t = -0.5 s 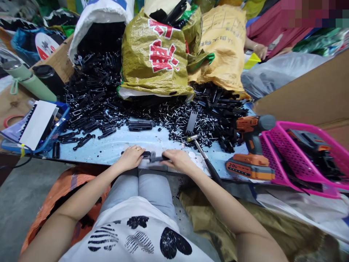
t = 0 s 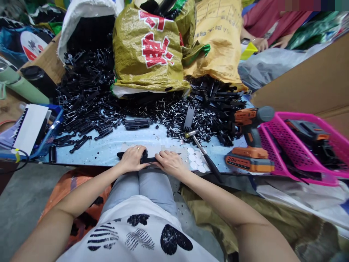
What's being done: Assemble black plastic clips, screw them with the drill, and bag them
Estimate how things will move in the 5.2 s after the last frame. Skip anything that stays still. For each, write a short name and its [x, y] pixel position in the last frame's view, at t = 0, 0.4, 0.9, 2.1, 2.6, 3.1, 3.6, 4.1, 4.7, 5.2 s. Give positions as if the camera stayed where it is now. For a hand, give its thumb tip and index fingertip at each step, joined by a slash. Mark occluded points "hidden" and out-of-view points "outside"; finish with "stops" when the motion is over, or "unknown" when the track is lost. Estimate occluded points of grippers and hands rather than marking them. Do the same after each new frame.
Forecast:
black plastic clip body: [131, 155] [131, 154] [142, 154] [138, 153] [143, 152] [138, 142] [134, 133] stops
black plastic clip lever: [153, 160] [152, 156] [163, 158] [154, 158] [158, 155] hidden hidden hidden hidden hidden
left hand: [150, 164]/[146, 151] [149, 160]/[146, 151] [150, 128]/[154, 128] [124, 157]/[130, 152] [147, 154]/[140, 153] unknown
right hand: [154, 162]/[158, 158] [154, 159]/[159, 156] [168, 136]/[165, 135] [152, 152]/[151, 153] [158, 161]/[166, 156] [164, 179]/[146, 167] [144, 102]/[143, 101] [144, 148]/[143, 144] [142, 149]/[139, 136] [144, 144]/[143, 130]

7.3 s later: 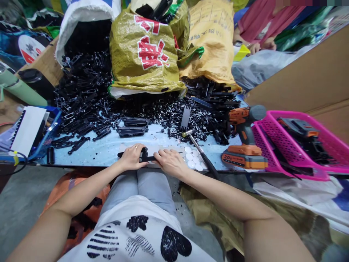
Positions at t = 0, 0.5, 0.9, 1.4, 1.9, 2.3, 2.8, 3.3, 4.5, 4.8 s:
black plastic clip body: [132, 154] [133, 155] [133, 154] [144, 152] [144, 152] [142, 151] [142, 152] [142, 152] [155, 210] [133, 150]
black plastic clip lever: [151, 159] [150, 156] [152, 156] [161, 156] [161, 156] [161, 156] [156, 157] [158, 156] hidden hidden
black plastic clip body: [186, 116] [186, 116] [186, 116] [186, 116] [186, 116] [186, 116] [186, 116] [186, 116] [186, 116] [179, 122]
left hand: [148, 162]/[146, 149] [147, 161]/[145, 151] [151, 161]/[147, 152] [156, 133]/[158, 131] [129, 148]/[132, 144] [130, 149]/[133, 146] [132, 149]/[134, 146] [137, 153]/[138, 147] [135, 213]/[152, 185] [143, 157]/[144, 146]
right hand: [153, 161]/[157, 157] [153, 157]/[156, 154] [156, 159]/[159, 155] [169, 136]/[169, 135] [166, 137]/[163, 134] [158, 148]/[157, 147] [155, 151]/[154, 151] [156, 159]/[153, 150] [134, 176]/[130, 165] [166, 124]/[173, 116]

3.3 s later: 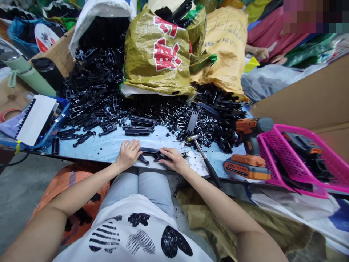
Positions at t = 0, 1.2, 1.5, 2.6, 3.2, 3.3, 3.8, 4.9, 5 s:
black plastic clip body: [148, 151] [164, 210] [140, 149] [134, 137] [134, 137] [134, 137] [134, 137] hidden hidden
black plastic clip body: [193, 122] [193, 122] [185, 126] [147, 150] [147, 146] [146, 146] [144, 146] [145, 156] [145, 154]
left hand: [142, 152]/[144, 146] [143, 210]/[158, 185] [149, 156]/[150, 145] [128, 144]/[127, 139] [139, 149]/[142, 140] [140, 147]/[142, 137] [140, 146]/[144, 139] [141, 155]/[148, 152] [141, 154]/[148, 151]
right hand: [161, 160]/[159, 150] [141, 175]/[137, 163] [174, 126]/[182, 119] [146, 143]/[144, 136] [148, 148]/[144, 138] [147, 149]/[144, 137] [145, 152]/[145, 139] [228, 133]/[231, 135] unknown

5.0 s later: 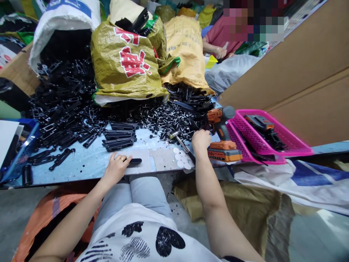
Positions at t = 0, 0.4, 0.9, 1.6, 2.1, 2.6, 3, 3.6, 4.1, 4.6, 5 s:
small hammer with black grip: [188, 151] [188, 151] [188, 151] [188, 151] [188, 151] [188, 151] [188, 151] [188, 151] [179, 151] [155, 168] [172, 158]
black plastic clip body: [130, 162] [127, 161] [123, 161] [119, 163] [117, 164] [113, 161] [117, 159] [126, 159] [120, 158] [120, 157] [120, 164]
black plastic clip lever: hidden [193, 128] [149, 154] [138, 166] [134, 166] [135, 159] [135, 155] [142, 157] [144, 158] [147, 157] [139, 162]
left hand: [126, 163]/[133, 158] [125, 162]/[130, 156] [130, 163]/[132, 155] [140, 171]/[135, 159] [136, 171]/[132, 156] [149, 159]/[148, 150] [119, 159]/[114, 149] [131, 167]/[124, 153] [161, 175]/[154, 154] [161, 177]/[154, 156] [120, 160]/[117, 157]

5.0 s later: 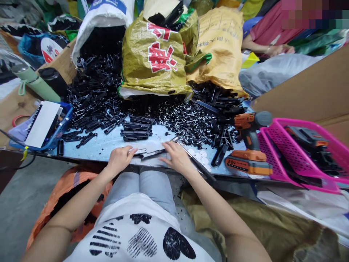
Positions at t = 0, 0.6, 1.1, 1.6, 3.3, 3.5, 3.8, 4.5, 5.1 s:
black plastic clip body: [135, 153] [134, 153] [150, 154] [150, 154] [146, 155] [146, 155] [147, 155] [149, 158] [144, 184]
black plastic clip lever: [154, 154] [150, 154] [163, 159] [173, 161] [173, 161] [173, 161] [173, 161] [165, 162] [156, 188]
left hand: [136, 150]/[133, 147] [147, 160]/[144, 149] [164, 141]/[167, 137] [142, 139]/[142, 139] [142, 162]/[139, 165] [143, 161]/[140, 164] [141, 163]/[137, 166] [153, 154]/[150, 155] [139, 176]/[137, 175]
right hand: [163, 156]/[165, 146] [154, 155]/[156, 154] [165, 162]/[167, 158] [186, 143]/[189, 144] [138, 157]/[133, 149] [139, 156]/[133, 149] [136, 158]/[133, 150] [165, 165]/[172, 163] [162, 193]/[167, 183]

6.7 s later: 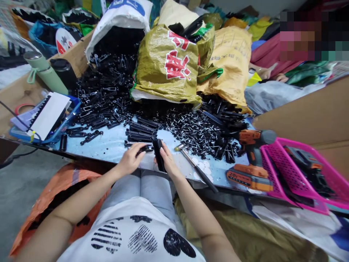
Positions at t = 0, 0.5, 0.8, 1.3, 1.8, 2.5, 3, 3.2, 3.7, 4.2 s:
black plastic clip body: [159, 154] [160, 153] [161, 154] [160, 161] [153, 159] [149, 157] [146, 159] [144, 158] [143, 159] [143, 161]
black plastic clip lever: hidden hidden hidden hidden hidden [178, 147] [170, 150] [164, 165] [158, 166] [158, 164]
left hand: [141, 150]/[144, 143] [152, 156]/[156, 146] [152, 154]/[156, 145] [151, 167]/[161, 160] [142, 161]/[152, 158] [145, 158]/[146, 156] [146, 161]/[146, 157] [150, 160]/[151, 157] [156, 170]/[154, 156] [155, 169]/[152, 160]
right hand: [160, 149]/[158, 140] [160, 159]/[156, 146] [155, 161]/[155, 146] [216, 122]/[218, 119] [231, 115]/[238, 113] [192, 149]/[193, 150] [174, 154]/[176, 151] [167, 166]/[172, 162] [160, 169]/[164, 166] [161, 167]/[164, 163]

